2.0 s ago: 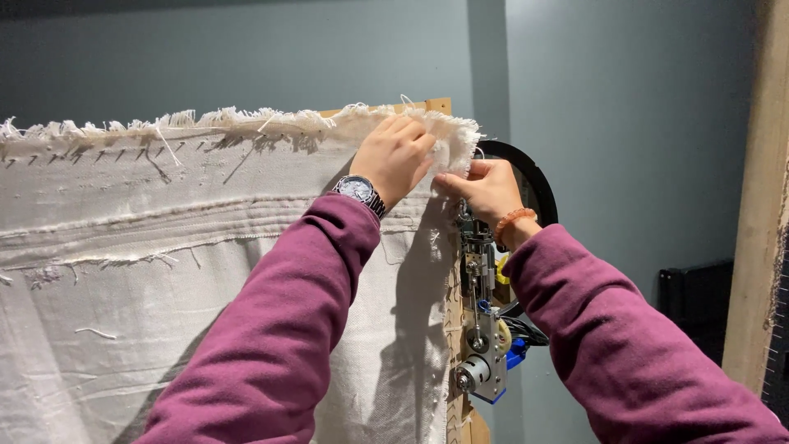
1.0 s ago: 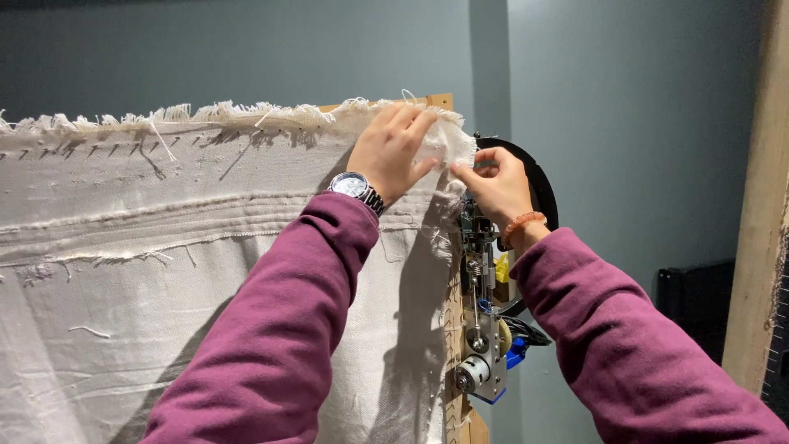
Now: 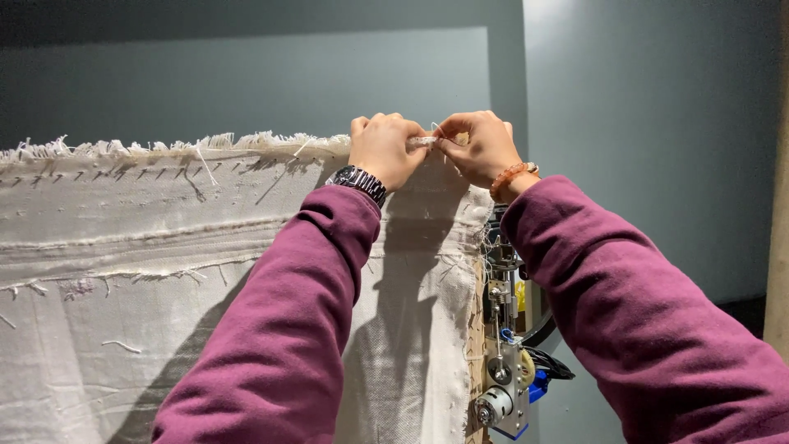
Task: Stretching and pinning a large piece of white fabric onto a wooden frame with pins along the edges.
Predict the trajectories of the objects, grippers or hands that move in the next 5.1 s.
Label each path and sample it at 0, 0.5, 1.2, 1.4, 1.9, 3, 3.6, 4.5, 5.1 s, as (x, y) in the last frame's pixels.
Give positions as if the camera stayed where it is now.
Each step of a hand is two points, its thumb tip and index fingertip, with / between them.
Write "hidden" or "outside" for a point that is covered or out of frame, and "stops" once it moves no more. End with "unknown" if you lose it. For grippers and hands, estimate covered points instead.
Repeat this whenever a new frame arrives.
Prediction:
large white frayed fabric: (191, 311) (194, 310) (198, 308) (199, 307) (202, 316) (210, 315) (213, 320) (208, 428) (208, 428)
left hand: (424, 147)/(424, 141) (426, 145)/(420, 142) (422, 145)/(425, 138) (431, 156)/(431, 152) (440, 168)/(429, 154) (433, 168)/(429, 162) (442, 201)/(438, 142) outside/(391, 438) outside
right hand: (439, 141)/(432, 138) (440, 140)/(436, 139) (436, 141)/(441, 131) (438, 144)/(447, 136) (466, 192)/(477, 181) (466, 240)/(478, 255) (480, 241)/(486, 257) outside outside

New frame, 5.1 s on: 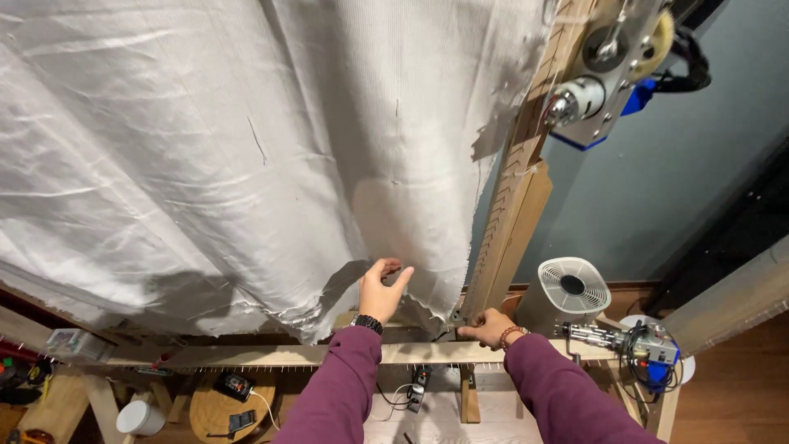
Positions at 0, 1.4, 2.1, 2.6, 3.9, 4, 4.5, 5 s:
large white frayed fabric: (234, 142) (327, 243) (331, 240) (333, 240) (321, 223) stops
left hand: (413, 272)/(401, 268) (438, 320)/(437, 323) (454, 320)/(453, 322) (455, 315)/(455, 316) (445, 300)/(448, 305) (438, 294)/(442, 296) (342, 257)/(350, 259) (128, 152)/(125, 126)
right hand: (460, 337)/(474, 334) (456, 316)/(458, 314) (460, 321)/(460, 318) (460, 315)/(460, 315) (460, 305)/(458, 303) (453, 301)/(451, 292) (369, 289)/(379, 257) (207, 214)/(230, 156)

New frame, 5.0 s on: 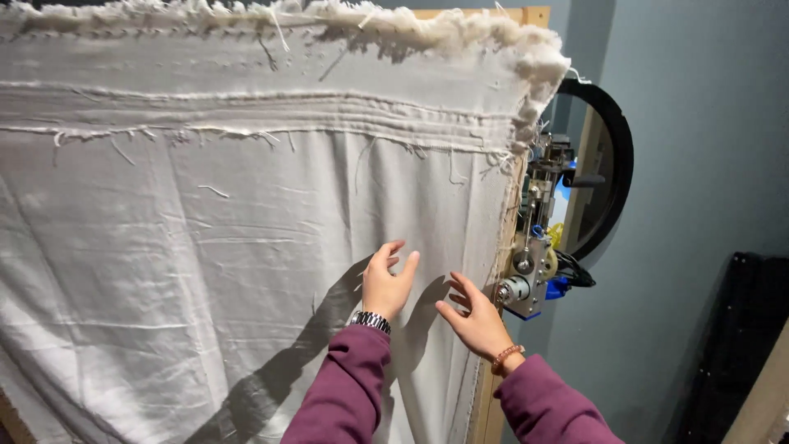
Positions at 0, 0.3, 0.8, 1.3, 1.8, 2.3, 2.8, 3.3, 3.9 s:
large white frayed fabric: (234, 259) (234, 259) (234, 259) (234, 259) (234, 259) (450, 115) (475, 121) stops
left hand: (415, 256)/(406, 245) (396, 243)/(380, 230) (342, 215)/(327, 205) (347, 178)/(337, 168) (542, 78)/(538, 74) (684, 41)/(693, 5) (686, 21)/(683, 24) stops
right hand: (438, 304)/(451, 273) (443, 251)/(463, 234) (457, 196)/(473, 171) (467, 149)/(478, 116) (659, 44)/(664, 29) (713, 21)/(709, 9) (709, 16)/(704, 13) (706, 17)/(703, 14) (700, 17)/(702, 15)

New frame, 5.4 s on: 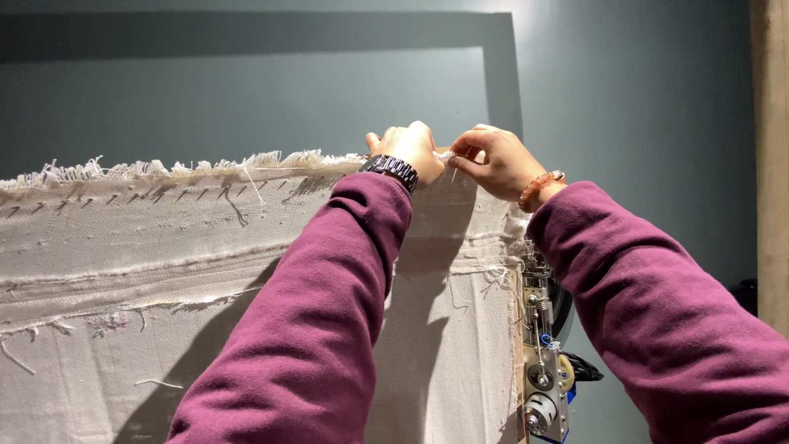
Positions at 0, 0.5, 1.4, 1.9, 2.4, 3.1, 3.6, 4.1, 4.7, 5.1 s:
large white frayed fabric: (191, 335) (192, 336) (179, 339) (177, 339) (160, 340) (155, 342) (139, 343) stops
left hand: (434, 155)/(431, 155) (435, 153)/(427, 154) (421, 158)/(414, 154) (419, 158)/(412, 156) (405, 166)/(403, 159) (405, 157)/(398, 158) (394, 171)/(392, 161) (391, 162)/(388, 164) stops
right hand: (454, 159)/(453, 157) (453, 160)/(454, 153) (431, 161)/(433, 161) (434, 161)/(441, 156) (423, 171)/(416, 158) (419, 162)/(421, 163) (425, 164)/(419, 152) (416, 172)/(411, 169) stops

